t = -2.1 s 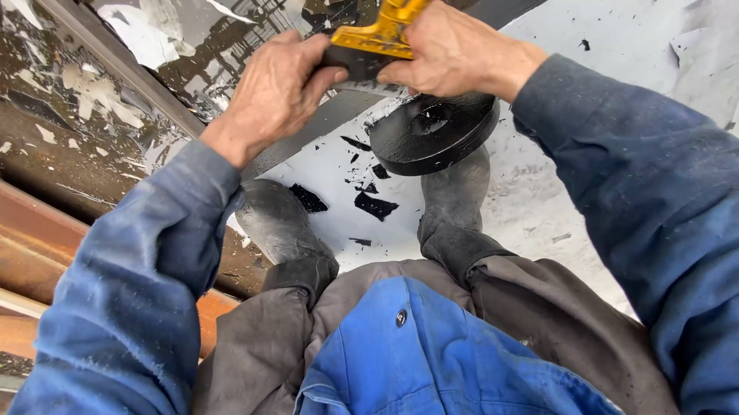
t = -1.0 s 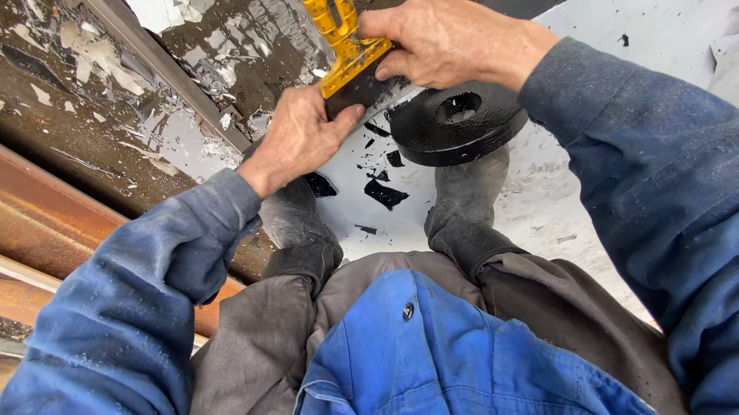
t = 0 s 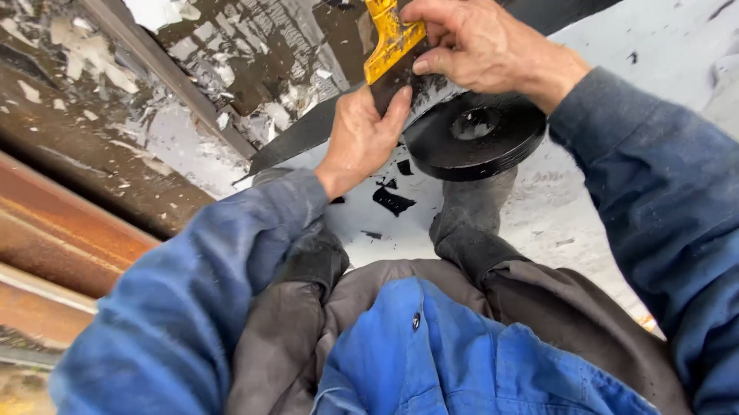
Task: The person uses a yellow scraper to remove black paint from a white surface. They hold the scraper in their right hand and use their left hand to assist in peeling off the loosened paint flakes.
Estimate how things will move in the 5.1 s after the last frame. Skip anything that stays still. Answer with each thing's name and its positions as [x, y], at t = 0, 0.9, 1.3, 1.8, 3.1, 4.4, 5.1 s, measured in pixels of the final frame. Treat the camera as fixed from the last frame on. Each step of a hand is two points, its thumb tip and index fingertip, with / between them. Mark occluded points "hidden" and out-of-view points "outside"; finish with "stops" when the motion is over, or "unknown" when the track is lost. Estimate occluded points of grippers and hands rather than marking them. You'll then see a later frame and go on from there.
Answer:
yellow-handled metal scraper: [394, 50] [431, 58] [415, 84] [454, 64] [437, 57] [429, 48] [414, 56]
left hand: [406, 91]/[400, 92] [430, 99]/[419, 105] [420, 122]/[407, 134] [442, 106]/[426, 115] [417, 93]/[408, 55] [418, 97]/[399, 87] [417, 109]/[411, 101]
right hand: [423, 64]/[409, 23] [449, 72]/[443, 27] [438, 95]/[433, 60] [467, 83]/[453, 56] [452, 71]/[454, 67] [449, 72]/[456, 68] [440, 83]/[432, 57]

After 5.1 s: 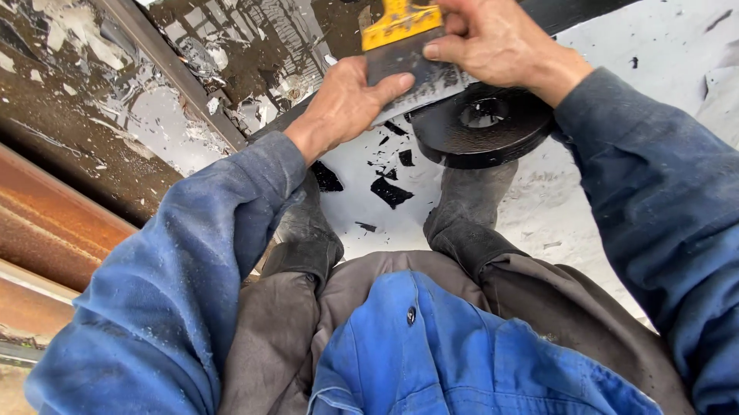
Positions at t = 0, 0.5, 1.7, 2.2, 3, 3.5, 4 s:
yellow-handled metal scraper: [402, 28] [401, 20] [382, 29] [376, 22] [384, 24] [394, 21] [401, 31]
left hand: [408, 83]/[401, 77] [398, 71]/[379, 63] [380, 78]/[348, 79] [376, 73]/[361, 65] [385, 77]/[365, 74] [384, 74]/[360, 61] [388, 82]/[361, 66]
right hand: [431, 55]/[420, 29] [428, 41]/[432, 36] [411, 48]/[401, 31] [406, 46]/[392, 26] [412, 50]/[412, 36] [417, 54]/[401, 29] [420, 62]/[406, 37]

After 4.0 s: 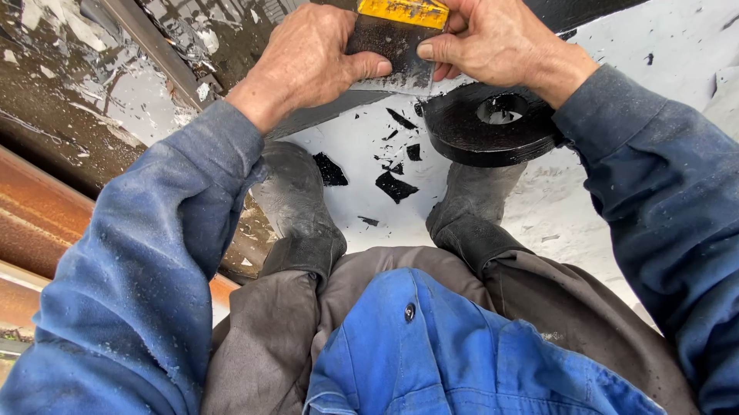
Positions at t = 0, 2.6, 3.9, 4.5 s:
yellow-handled metal scraper: [402, 14] [672, 309] [580, 258] [642, 301]
left hand: [387, 71]/[357, 53] [733, 176]/[688, 133] [699, 208]/[678, 178] [735, 213]/[703, 184]
right hand: [423, 50]/[407, 21] [686, 390]/[688, 373] [577, 258]/[607, 233] [650, 296]/[679, 273]

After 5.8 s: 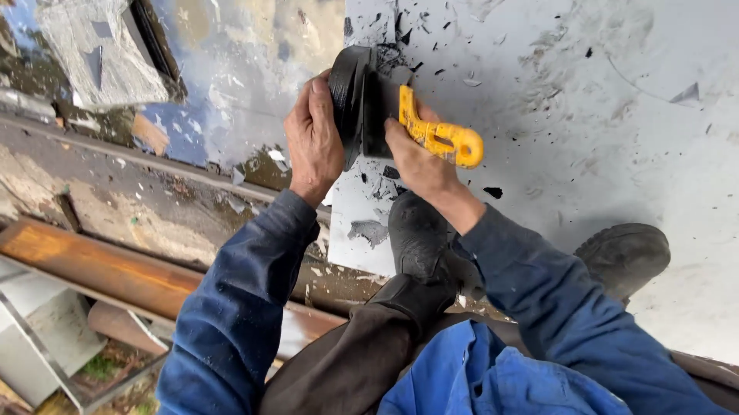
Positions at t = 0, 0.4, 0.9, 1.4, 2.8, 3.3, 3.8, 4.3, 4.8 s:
yellow-handled metal scraper: [412, 122] [419, 105] [412, 125] [410, 119] [405, 120] [408, 99] [399, 141] [403, 135] [400, 124]
right hand: [393, 125]/[390, 113] [407, 108]/[402, 97] [392, 120]/[403, 90] [391, 117]/[399, 93] [387, 110]/[387, 103] [395, 129]/[397, 129] [378, 154]/[378, 141] [393, 132]/[396, 133] [405, 121]/[409, 137]

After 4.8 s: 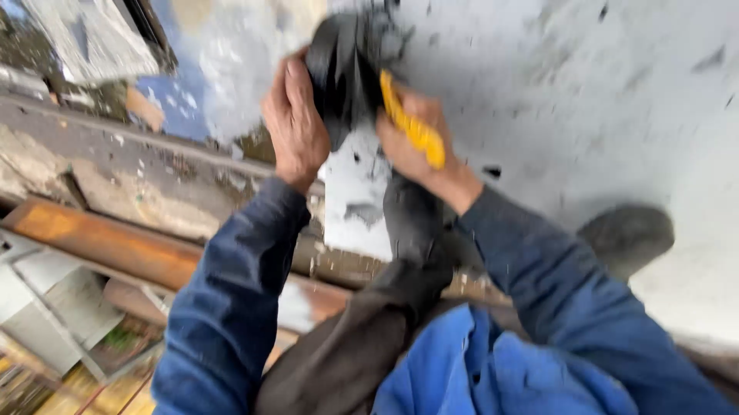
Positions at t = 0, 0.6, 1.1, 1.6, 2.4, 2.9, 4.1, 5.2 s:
yellow-handled metal scraper: [395, 108] [407, 98] [403, 100] [404, 142] [380, 205] [388, 188] [380, 174] [387, 162]
left hand: [297, 72]/[316, 61] [296, 73]/[318, 63] [297, 70]/[320, 58] [297, 70]/[319, 57] [298, 86]/[315, 68] [297, 84]/[311, 81] [294, 94]/[306, 78] [293, 95]/[304, 97]
right hand: [400, 105]/[405, 122] [427, 90]/[417, 97] [403, 103]/[405, 108] [378, 151]/[383, 145] [366, 199]/[363, 159] [371, 187]/[367, 144] [369, 188]/[359, 145] [372, 188]/[360, 146]

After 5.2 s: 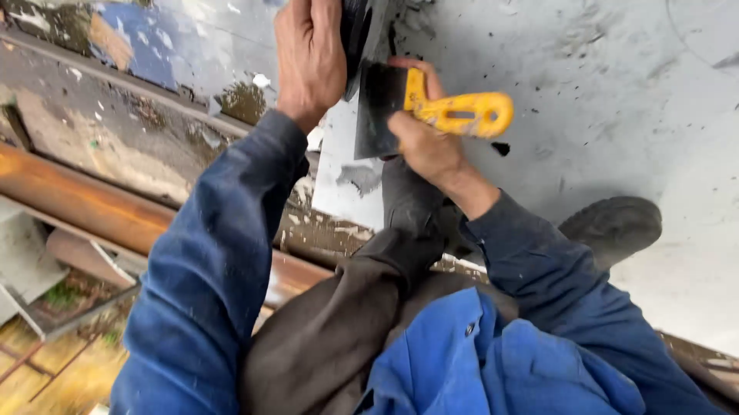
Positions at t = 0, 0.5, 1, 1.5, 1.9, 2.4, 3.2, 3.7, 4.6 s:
yellow-handled metal scraper: [418, 107] [417, 86] [399, 96] [418, 109] [410, 117] [376, 124] [372, 141] [398, 92] [423, 67]
left hand: [327, 2]/[333, 14] [331, 2]/[339, 2] outside outside outside [322, 3]/[325, 22] [314, 2]/[322, 9] [316, 3]/[323, 16] outside
right hand: [396, 136]/[391, 84] [396, 110]/[398, 68] [389, 109]/[387, 69] [390, 113]/[388, 73] [388, 129]/[395, 89] [366, 145]/[363, 119] [362, 147]/[361, 109] [385, 109]/[382, 69] [407, 89]/[403, 32]

